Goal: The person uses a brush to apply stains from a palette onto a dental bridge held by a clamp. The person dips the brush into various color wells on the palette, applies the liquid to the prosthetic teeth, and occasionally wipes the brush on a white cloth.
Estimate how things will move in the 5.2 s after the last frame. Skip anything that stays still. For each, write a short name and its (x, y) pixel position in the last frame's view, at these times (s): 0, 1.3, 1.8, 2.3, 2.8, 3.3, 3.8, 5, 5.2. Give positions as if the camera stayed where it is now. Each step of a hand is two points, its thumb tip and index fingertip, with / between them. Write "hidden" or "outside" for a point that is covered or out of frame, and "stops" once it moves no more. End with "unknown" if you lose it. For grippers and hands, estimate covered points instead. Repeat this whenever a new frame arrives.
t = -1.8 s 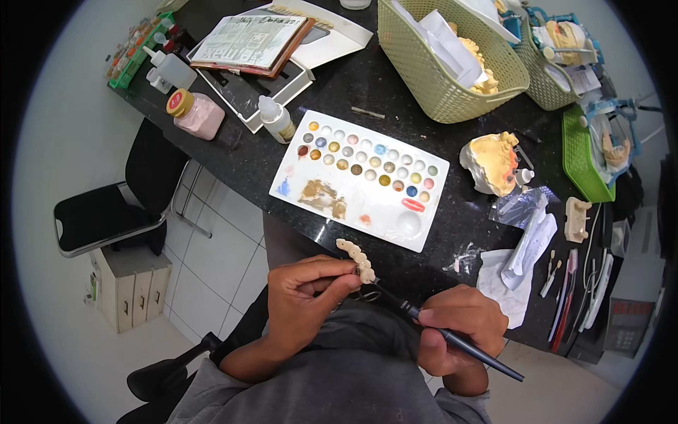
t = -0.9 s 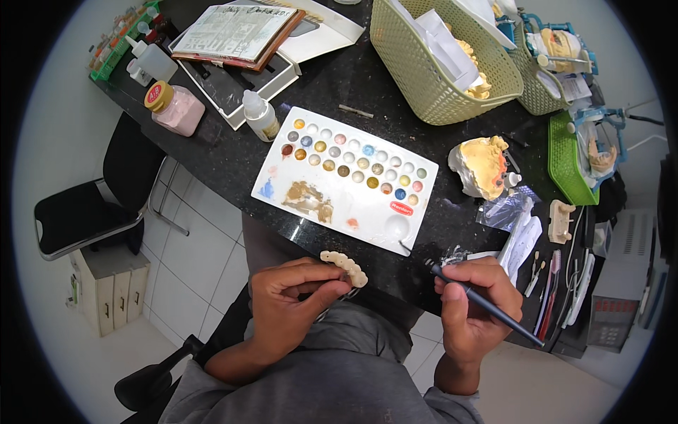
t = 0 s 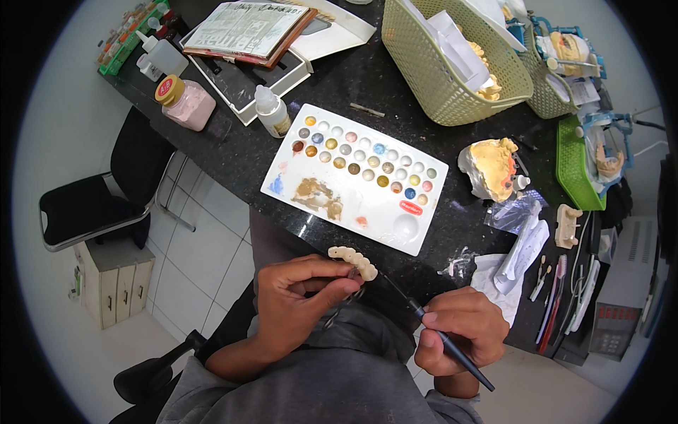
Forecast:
dark blue stain brush: (440, 337) (439, 338) (439, 335) (441, 335) (439, 336) (467, 325) (461, 330) (430, 341) (431, 343)
right hand: (423, 324)/(433, 316) (417, 324)/(424, 315) (418, 321)/(427, 311) (418, 322)/(424, 314) (416, 324)/(423, 316) (440, 322)/(457, 304) (435, 320)/(456, 306) (400, 323)/(419, 313) (395, 324)/(415, 319)

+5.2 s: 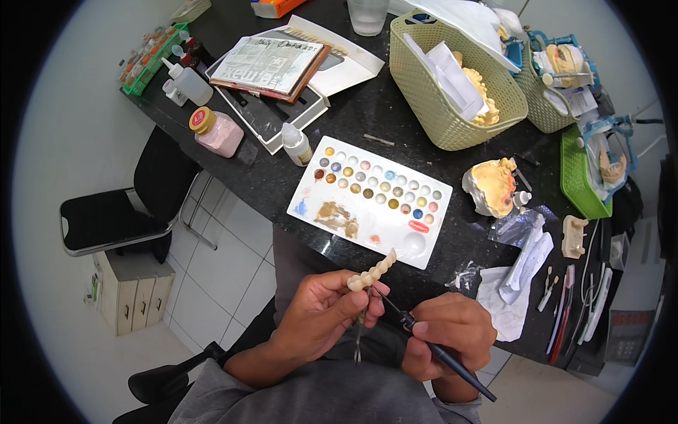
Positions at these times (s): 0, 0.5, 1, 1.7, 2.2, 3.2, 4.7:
dental bridge in metal clamp: (371, 277) (369, 276) (366, 274) (380, 311) (387, 309) (405, 313) (409, 309)
dark blue stain brush: (434, 346) (438, 350) (484, 341) (525, 373) (516, 382) (494, 353) (476, 364)
left hand: (360, 295)/(382, 288) (358, 294)/(380, 285) (349, 290)/(377, 286) (384, 327)/(390, 306) (396, 326)/(399, 307) (407, 328)/(414, 312) (410, 326)/(416, 313)
right hand: (403, 329)/(420, 323) (411, 335)/(425, 328) (463, 326)/(474, 314) (514, 358)/(517, 357) (503, 366)/(509, 364) (465, 340)/(483, 331) (451, 349)/(463, 341)

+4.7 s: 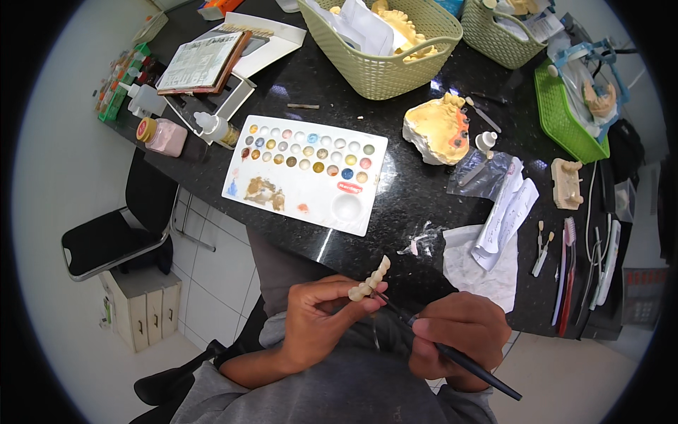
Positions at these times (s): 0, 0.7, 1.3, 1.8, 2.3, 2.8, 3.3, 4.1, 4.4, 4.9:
dental bridge in metal clamp: (371, 284) (391, 269) (382, 261) (390, 263) (375, 271) (371, 299) (347, 285) (341, 258) (338, 263) (336, 353)
dark blue stain brush: (445, 349) (455, 342) (452, 340) (453, 343) (533, 362) (549, 254) (530, 235) stops
clear plastic bag with shade tab and paper slip: (498, 196) (498, 196) (498, 196) (498, 196) (498, 196) (498, 196) (498, 196) (495, 204) (503, 281) (389, 362)
left hand: (374, 303)/(379, 288) (383, 302)/(391, 287) (376, 307)/(381, 290) (376, 309)/(386, 295) (370, 311)/(380, 290) (371, 324)/(377, 308) (354, 308)/(361, 292) (342, 293)/(359, 269) (331, 302)/(352, 275) (329, 378)/(349, 353)
right hand: (415, 329)/(421, 321) (429, 333)/(454, 329) (429, 334)/(454, 329) (432, 335)/(455, 329) (517, 363)/(535, 350) (532, 294)/(556, 258) (525, 276)/(541, 253) (510, 177)/(510, 152) (559, 234)/(555, 231) (413, 348)/(410, 327)

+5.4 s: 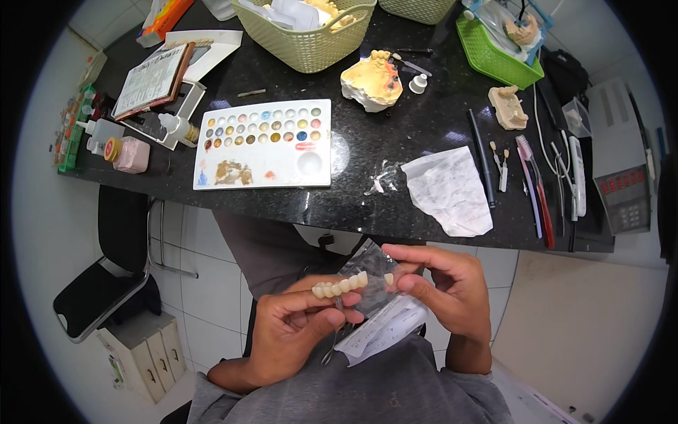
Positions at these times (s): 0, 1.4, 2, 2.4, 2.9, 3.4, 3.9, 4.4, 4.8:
dental bridge in metal clamp: (340, 288) (318, 281) (319, 292) (311, 293) (329, 293) (328, 273) (335, 272) (338, 274) (341, 276)
clear plastic bag with shade tab and paper slip: (377, 302) (366, 314) (362, 314) (359, 314) (366, 309) (367, 299) (370, 298) (374, 299) (377, 300)
left hand: (338, 315)/(349, 291) (323, 310)/(331, 297) (322, 320)/(330, 291) (316, 321)/(324, 292) (330, 312)/(336, 296) (328, 291)/(336, 282) stops
right hand: (402, 283)/(390, 253) (379, 305)/(369, 287) (373, 308)/(378, 285) (370, 305)/(370, 291) (381, 285)/(372, 279) (368, 278)/(368, 266) (367, 276)/(383, 267) (369, 278)/(392, 271) (370, 280)/(392, 272)

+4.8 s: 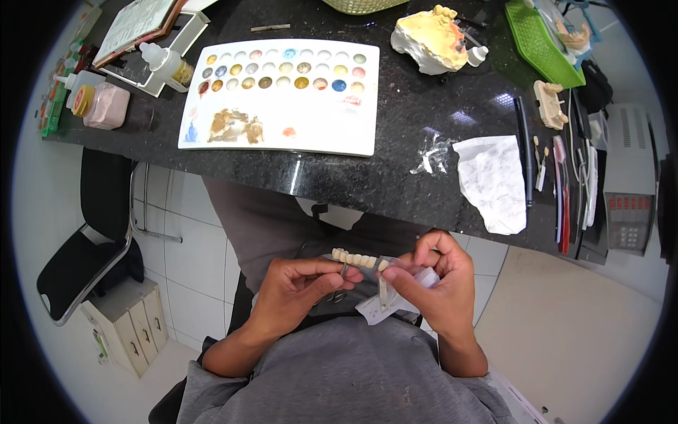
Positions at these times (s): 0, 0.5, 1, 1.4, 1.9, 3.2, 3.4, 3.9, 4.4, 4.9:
dental bridge in metal clamp: (353, 261) (353, 262) (352, 262) (337, 266) (271, 243) (231, 228) (227, 238) (228, 253) (225, 251) (235, 252)
dark blue stain brush: (527, 151) (527, 151) (527, 151) (527, 151) (527, 151) outside (426, 3) (454, 39) (444, 38) (316, 3)
clear plastic bag with shade tab and paper slip: (390, 290) (389, 291) (390, 291) (402, 325) (484, 139) stops
left hand: (340, 278)/(351, 267) (341, 279)/(352, 270) (341, 280)/(351, 269) (331, 282)/(337, 276) (286, 273)/(290, 246) (249, 232)/(237, 210) (252, 235)/(237, 213) (241, 239)/(222, 232) (240, 237)/(227, 231) (254, 243)/(246, 232)
right hand: (390, 271)/(416, 263) (389, 271)/(415, 261) (389, 271)/(415, 262) (412, 298)/(434, 276) (565, 100)/(568, 88) (335, 32)/(352, 22) (362, 37)/(375, 28) (381, 61)/(391, 49) (379, 62)/(390, 49) (281, 62)/(281, 51)

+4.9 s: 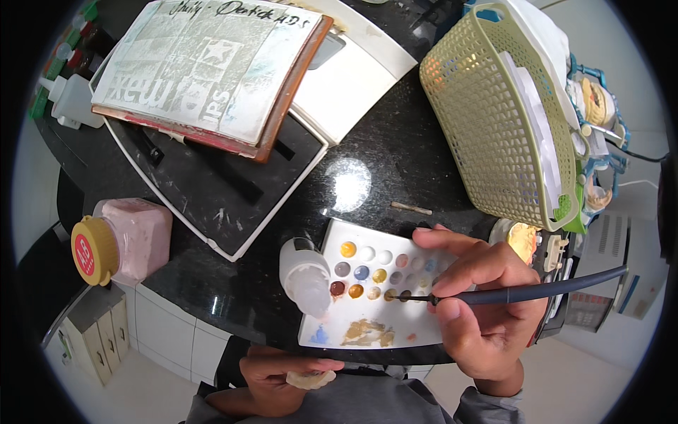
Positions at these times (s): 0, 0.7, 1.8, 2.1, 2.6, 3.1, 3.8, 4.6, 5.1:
dental bridge in metal clamp: (311, 381) (328, 388) (333, 390) (332, 390) (333, 390) (322, 371) (354, 348) (358, 350) (369, 344)
dark blue stain brush: (506, 295) (500, 296) (494, 290) (494, 288) (494, 282) (534, 389) (465, 383) (464, 382) (477, 385)
left hand: (326, 371)/(323, 366) (325, 382)/(325, 363) (325, 377)/(329, 363) (324, 376)/(328, 363) (326, 377)/(327, 358) (342, 380)/(339, 364) (370, 370)/(368, 353) (370, 372)/(370, 352) (375, 368)/(377, 349)
right hand: (442, 303)/(445, 292) (430, 307)/(433, 293) (421, 315)/(430, 291) (421, 313)/(432, 290) (419, 310)/(430, 290) (522, 398)/(527, 369) (442, 368)/(457, 358) (438, 363)/(455, 358) (453, 374)/(469, 367)

